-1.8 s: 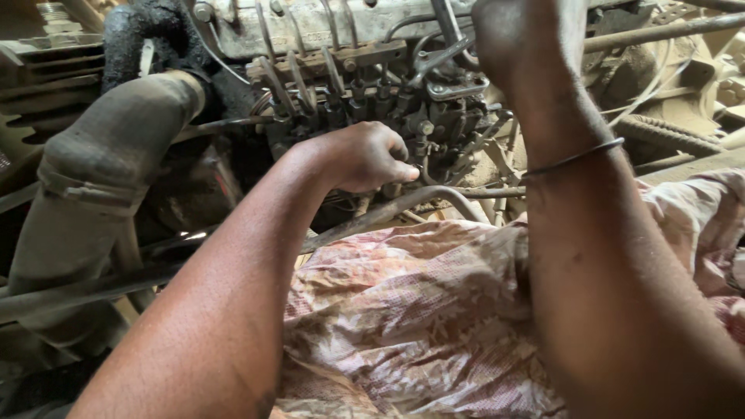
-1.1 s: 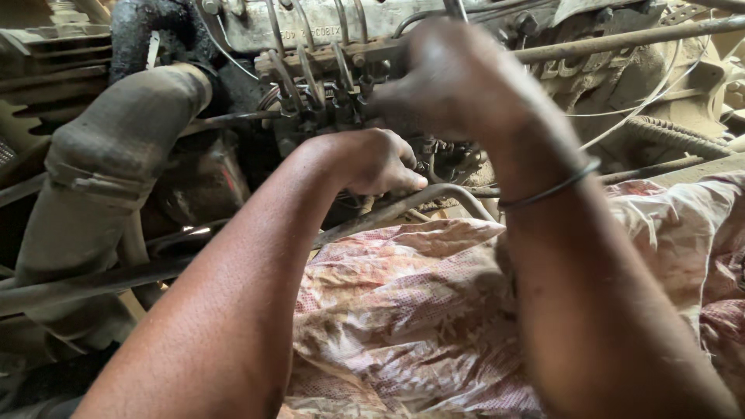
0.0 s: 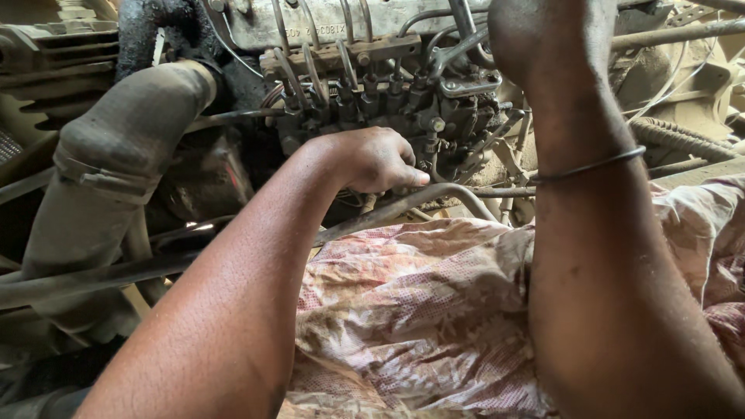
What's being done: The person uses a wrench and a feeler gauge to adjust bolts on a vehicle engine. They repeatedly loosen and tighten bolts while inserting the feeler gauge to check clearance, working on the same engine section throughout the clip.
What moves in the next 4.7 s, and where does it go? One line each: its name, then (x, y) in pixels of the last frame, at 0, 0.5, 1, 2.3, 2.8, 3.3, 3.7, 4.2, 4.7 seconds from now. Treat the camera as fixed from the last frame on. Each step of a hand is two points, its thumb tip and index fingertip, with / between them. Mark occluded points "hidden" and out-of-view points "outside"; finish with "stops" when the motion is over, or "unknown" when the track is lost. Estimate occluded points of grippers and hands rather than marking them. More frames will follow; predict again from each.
silver double open-ended wrench: hidden (466, 36) (464, 32) (436, 72) (439, 90) (455, 126) (456, 121) (456, 113) (444, 104)
left hand: (425, 182)/(403, 175) (428, 180)/(405, 172) (428, 182)/(404, 171) (414, 121)/(394, 80) (472, 106)/(472, 73) (460, 131)/(443, 150) (462, 119)/(449, 135) (456, 115)/(448, 103) (451, 117)/(447, 100)

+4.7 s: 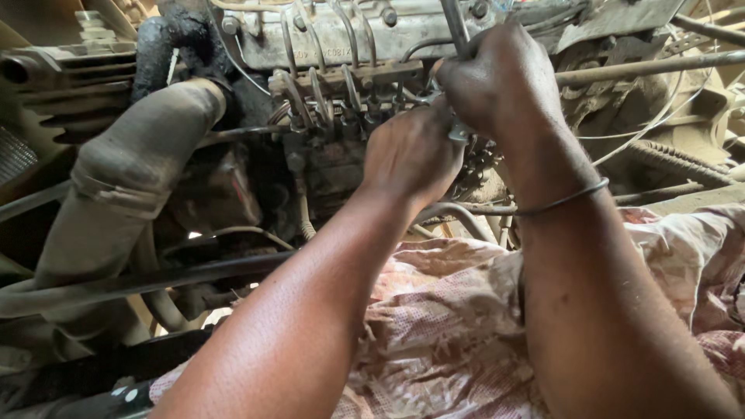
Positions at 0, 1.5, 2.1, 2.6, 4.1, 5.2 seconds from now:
silver double open-ended wrench: (448, 116) (446, 129) (444, 123) (446, 123) (399, 118) (454, 116)
left hand: (455, 129)/(451, 112) (455, 148)/(469, 165) (464, 131)/(469, 138) (471, 124)/(481, 137) (405, 144)/(397, 156) (458, 120)/(469, 123)
right hand: (440, 70)/(463, 67) (457, 33)/(447, 37) (444, 10)/(441, 32) outside/(444, 17) outside/(454, 21) outside/(458, 2)

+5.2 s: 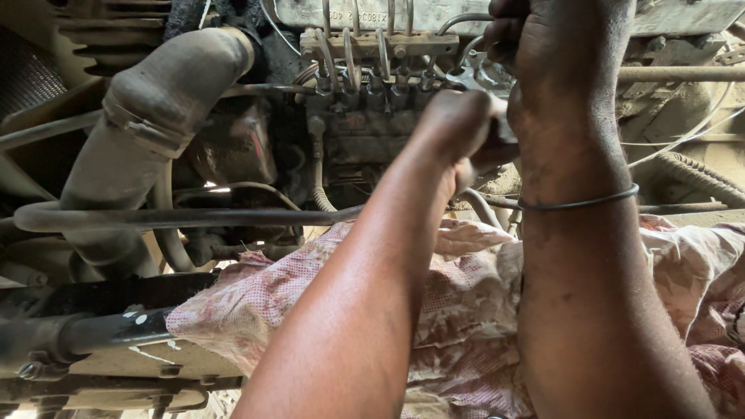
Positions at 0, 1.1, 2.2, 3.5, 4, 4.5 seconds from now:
silver double open-ended wrench: (489, 102) (433, 96) (422, 107) (419, 88) (433, 101) (469, 128)
left hand: (492, 107)/(503, 112) (417, 98)/(411, 113) (415, 121)/(416, 127) (393, 99)/(408, 116) (432, 127)/(430, 128) (483, 129)/(482, 132)

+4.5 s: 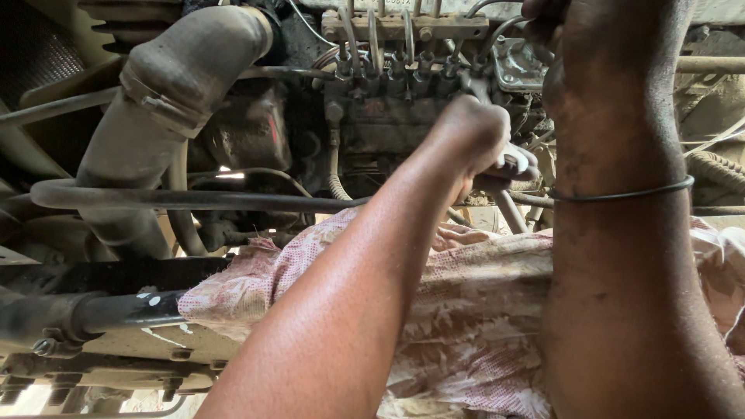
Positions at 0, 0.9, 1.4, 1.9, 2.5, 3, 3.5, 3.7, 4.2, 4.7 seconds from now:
silver double open-ended wrench: (496, 126) (474, 102) (439, 82) (434, 79) (457, 95) (495, 128) (497, 119) (499, 118) (439, 82) (440, 76)
left hand: (512, 126)/(510, 130) (486, 110)/(483, 116) (425, 70)/(429, 72) (409, 78)/(416, 85) (447, 102)/(454, 111) (490, 125)/(494, 135) (494, 122)/(498, 131) (497, 121)/(502, 128) (424, 74)/(429, 80) (427, 63)/(431, 71)

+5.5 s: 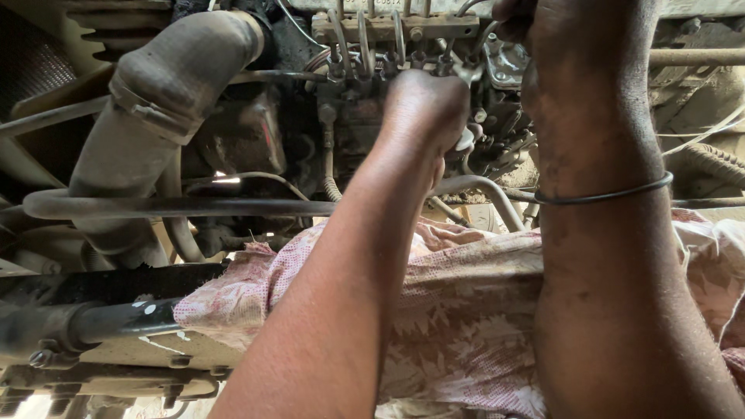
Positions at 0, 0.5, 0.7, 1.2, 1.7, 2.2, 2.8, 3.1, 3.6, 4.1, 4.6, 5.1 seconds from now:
silver double open-ended wrench: (464, 107) (480, 121) (484, 116) (499, 115) (450, 91) (427, 72) (441, 81) (471, 120) (504, 110) (502, 105) (477, 112) (439, 95)
left hand: (452, 97)/(461, 103) (477, 123)/(487, 130) (487, 117)/(493, 123) (500, 126)/(501, 126) (454, 93)/(456, 101) (416, 64)/(415, 68) (421, 89)/(428, 90) (475, 110)/(470, 117) (509, 124)/(506, 128) (508, 122)/(507, 123) (489, 101)/(491, 109) (427, 83)/(430, 94)

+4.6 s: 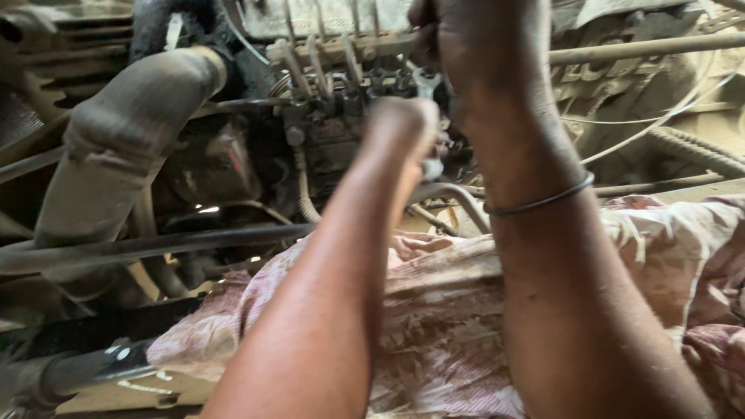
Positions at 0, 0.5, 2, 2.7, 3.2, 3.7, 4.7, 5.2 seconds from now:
silver double open-ended wrench: (428, 122) (389, 110) (391, 91) (422, 113) (432, 120) (455, 119) (453, 117) (424, 115)
left hand: (438, 111)/(442, 118) (376, 99)/(380, 110) (381, 98)/(389, 115) (412, 130)/(420, 144) (430, 132)/(437, 152) (468, 139)/(478, 142) (464, 117)/(478, 121) (432, 115)/(434, 132)
right hand: outside/(424, 4) (423, 107)/(433, 97) (409, 104)/(407, 89) (463, 61)/(453, 60) (494, 38)/(479, 31) (484, 42)/(482, 43) (478, 50)/(485, 45) (477, 47)/(478, 37)

